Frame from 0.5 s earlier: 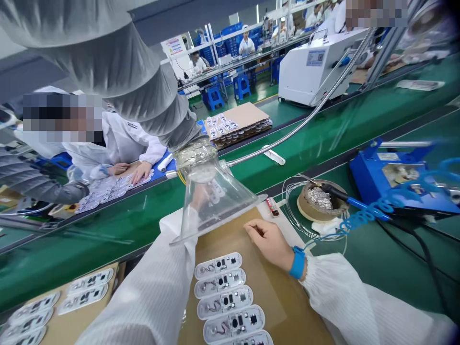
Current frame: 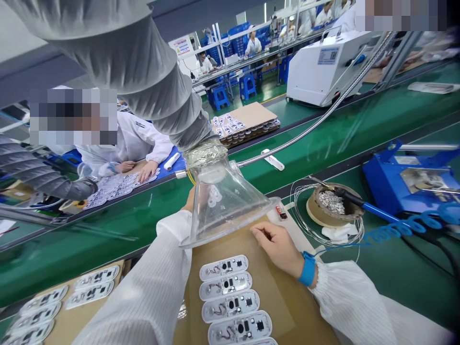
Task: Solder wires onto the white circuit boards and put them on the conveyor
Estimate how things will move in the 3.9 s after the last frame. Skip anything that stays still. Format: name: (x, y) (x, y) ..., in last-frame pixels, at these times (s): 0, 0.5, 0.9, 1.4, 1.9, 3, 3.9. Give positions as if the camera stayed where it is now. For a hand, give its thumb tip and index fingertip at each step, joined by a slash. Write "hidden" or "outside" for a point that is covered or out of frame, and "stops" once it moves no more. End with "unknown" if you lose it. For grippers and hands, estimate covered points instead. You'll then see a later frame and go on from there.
white oval circuit board: hidden (225, 225) (225, 236) (225, 235) (232, 239) stops
white oval circuit board: hidden (225, 239) (226, 253) (224, 255) (228, 264) stops
white oblong plastic housing: (272, 160) (272, 160) (272, 160) (272, 160) hidden (230, 316) (227, 238)
right hand: (254, 230)/(252, 238) (255, 230)/(252, 237) (253, 229)/(251, 236) (248, 187)/(249, 186) unknown

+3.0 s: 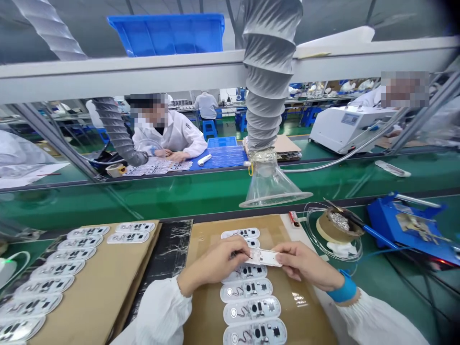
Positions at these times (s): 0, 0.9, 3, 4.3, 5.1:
blue-handled soldering iron: (365, 228) (363, 226) (301, 223) stops
white oval circuit board: (240, 234) (240, 234) (248, 243) (247, 245) (246, 236)
white oblong plastic housing: (263, 257) (260, 215) (260, 212) (260, 212) (261, 205)
left hand: (244, 257)/(250, 263) (245, 221)/(246, 227) (250, 230)/(253, 234) (248, 234)/(251, 235) (251, 231)/(258, 227)
right hand: (272, 255)/(269, 263) (375, 230)/(379, 236) (291, 216)/(298, 229) (292, 216)/(297, 226) (303, 212)/(307, 221)

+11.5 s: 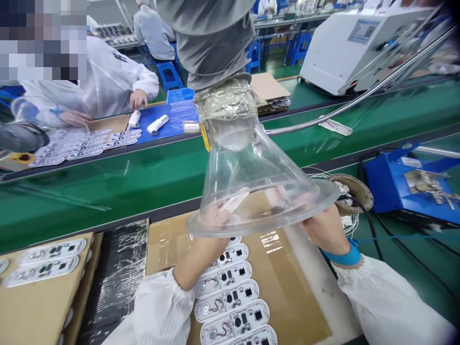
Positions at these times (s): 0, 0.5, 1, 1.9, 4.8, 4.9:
blue-handled soldering iron: (296, 206) (305, 208) (295, 210) (289, 210) (305, 204) (307, 205)
white oval circuit board: (226, 220) (166, 216) (4, 192) stops
white oblong plastic housing: (235, 200) (183, 198) (24, 177) stops
left hand: (230, 219)/(238, 213) (198, 200)/(201, 200) (166, 199)/(173, 196) (174, 199)/(181, 195) unknown
right hand: (295, 201)/(299, 207) (297, 202)/(304, 212) (291, 203)/(296, 212) (284, 204)/(288, 214) (305, 195)/(293, 202) (306, 197)/(295, 202)

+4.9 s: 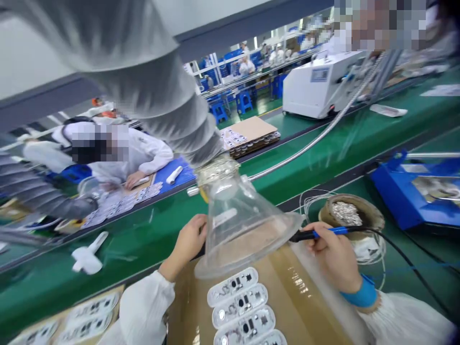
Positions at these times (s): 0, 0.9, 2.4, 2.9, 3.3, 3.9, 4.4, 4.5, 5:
blue-handled soldering iron: (318, 233) (319, 240) (303, 255) (305, 253) (303, 254) (306, 250) (308, 248) (308, 248) (305, 252)
white oblong plastic housing: (224, 217) (219, 249) (252, 243) (252, 242) (253, 243) (252, 243) (252, 244) (252, 245) (251, 251)
left hand: (211, 222)/(211, 221) (210, 263)/(214, 267) (247, 273)/(250, 277) (247, 273)/(250, 279) (248, 273)/(250, 279) (248, 273)/(251, 278) (246, 273)/(249, 277) (246, 274)/(250, 278) (246, 276)/(250, 284)
right hand: (313, 225)/(306, 231) (313, 234)/(306, 237) (297, 247)/(292, 255) (299, 245)/(296, 254) (296, 246)/(303, 261) (301, 242)/(299, 251) (304, 240)/(300, 246) (304, 240)/(300, 246) (299, 245)/(296, 252)

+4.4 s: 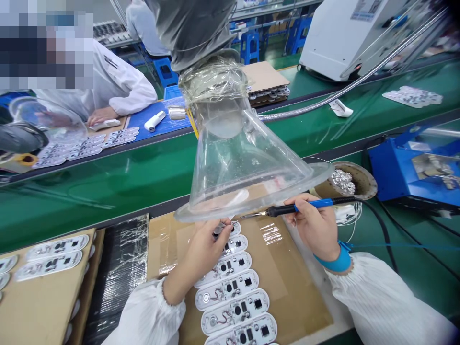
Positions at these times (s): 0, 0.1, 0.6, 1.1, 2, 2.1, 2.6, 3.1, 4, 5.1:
blue-handled soldering iron: (296, 207) (296, 207) (292, 210) (290, 211) (290, 211) (290, 211) (291, 211) (292, 210) (288, 214) (294, 211)
right hand: (294, 199)/(287, 205) (294, 199)/(287, 205) (287, 204)/(282, 210) (286, 205)/(279, 211) (286, 203)/(280, 209) (285, 203)/(280, 210) (286, 203)/(280, 210) (288, 202)/(282, 209) (282, 206)/(276, 213) (290, 203)/(284, 209)

